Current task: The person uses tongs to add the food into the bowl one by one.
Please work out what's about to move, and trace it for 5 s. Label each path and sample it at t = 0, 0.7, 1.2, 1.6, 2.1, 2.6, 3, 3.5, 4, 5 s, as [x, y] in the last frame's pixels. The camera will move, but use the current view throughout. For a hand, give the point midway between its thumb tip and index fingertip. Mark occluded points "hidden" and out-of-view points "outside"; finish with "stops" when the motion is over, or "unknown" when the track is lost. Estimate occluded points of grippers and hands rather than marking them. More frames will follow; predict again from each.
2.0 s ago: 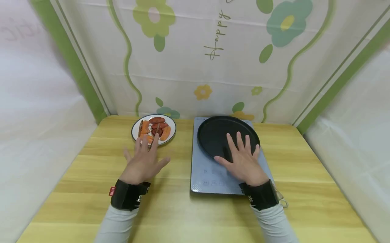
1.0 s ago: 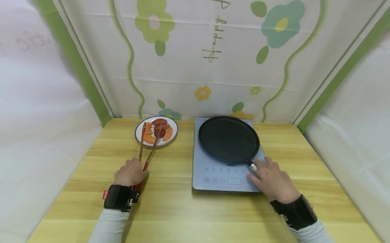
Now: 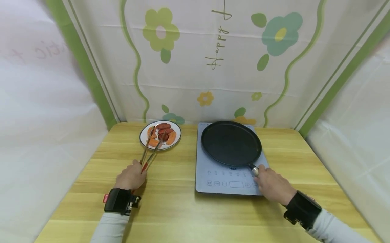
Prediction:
metal tongs with red handles: [149, 157] [148, 156] [145, 151] [145, 147] [147, 144] [142, 144] [139, 143] [137, 144] [136, 141] [142, 143]
left hand: [139, 173] [139, 172] [136, 164] [135, 160] [137, 156] [133, 156] [127, 153] [125, 153] [124, 149] [132, 150]

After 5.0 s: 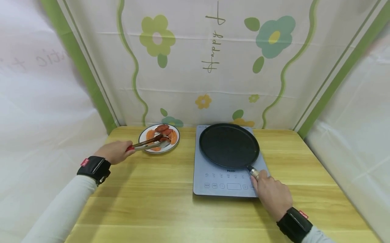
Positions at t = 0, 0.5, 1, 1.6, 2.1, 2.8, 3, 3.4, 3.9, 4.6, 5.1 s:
metal tongs with red handles: [140, 146] [141, 148] [142, 150] [142, 151] [142, 150] [141, 149] [142, 148] [143, 146] [149, 142] [161, 137] [172, 135]
round dark red food slice: [165, 140] [164, 140] [164, 140] [165, 139] [164, 137] [164, 136] [165, 135] [167, 133] [173, 128] [185, 125] [196, 124]
left hand: [130, 153] [131, 157] [131, 160] [131, 162] [131, 161] [130, 160] [131, 159] [132, 157] [138, 152] [152, 145] [161, 145]

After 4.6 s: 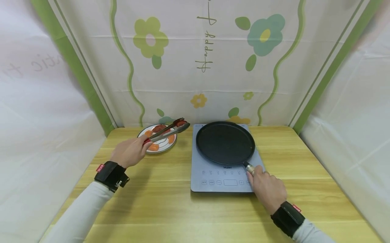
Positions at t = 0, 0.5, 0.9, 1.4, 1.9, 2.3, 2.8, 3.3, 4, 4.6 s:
metal tongs with red handles: [158, 136] [168, 134] [176, 134] [182, 137] [185, 141] [185, 142] [185, 143] [184, 143] [180, 144] [172, 141]
round dark red food slice: [181, 124] [192, 123] [200, 124] [207, 128] [208, 133] stops
left hand: [149, 145] [157, 144] [168, 140] [174, 144] [176, 148] [177, 149] [177, 149] [177, 146] [171, 150] [165, 149]

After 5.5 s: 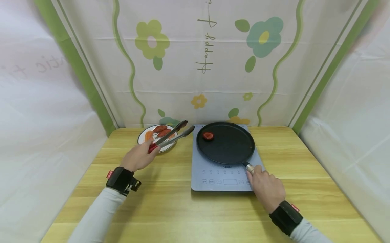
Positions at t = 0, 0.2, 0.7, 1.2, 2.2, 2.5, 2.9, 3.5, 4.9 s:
metal tongs with red handles: [163, 142] [162, 144] [159, 149] [158, 152] [157, 152] [156, 152] [156, 153] [155, 154] [153, 154]
left hand: [156, 148] [154, 155] [152, 159] [151, 162] [150, 164] [150, 164] [149, 165] stops

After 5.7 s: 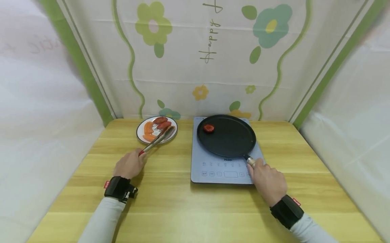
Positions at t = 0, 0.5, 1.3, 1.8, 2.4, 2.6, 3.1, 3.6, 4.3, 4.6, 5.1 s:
metal tongs with red handles: [150, 146] [150, 146] [149, 143] [148, 142] [150, 139] [152, 138] [159, 137] [167, 138] [180, 141] [186, 141] [189, 145]
orange chicken wing piece: [168, 131] [168, 131] [169, 128] [169, 125] [173, 122] [175, 120] [185, 119] [194, 120] [207, 126] [213, 128] [216, 133]
left hand: [144, 156] [142, 157] [141, 155] [140, 153] [142, 151] [143, 150] [151, 147] [159, 149] [170, 153] [175, 154] [179, 156]

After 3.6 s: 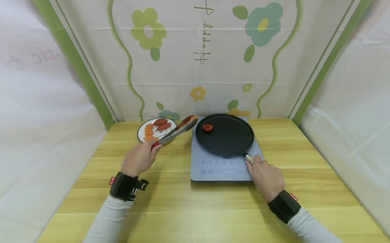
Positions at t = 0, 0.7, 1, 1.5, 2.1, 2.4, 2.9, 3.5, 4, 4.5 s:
metal tongs with red handles: [165, 138] [177, 141] [183, 141] [187, 144] stops
orange chicken wing piece: [191, 120] [204, 125] [209, 127] [212, 132] [211, 135] stops
left hand: [158, 149] [168, 153] [174, 153] [178, 155] [179, 155] [180, 155] [180, 158] stops

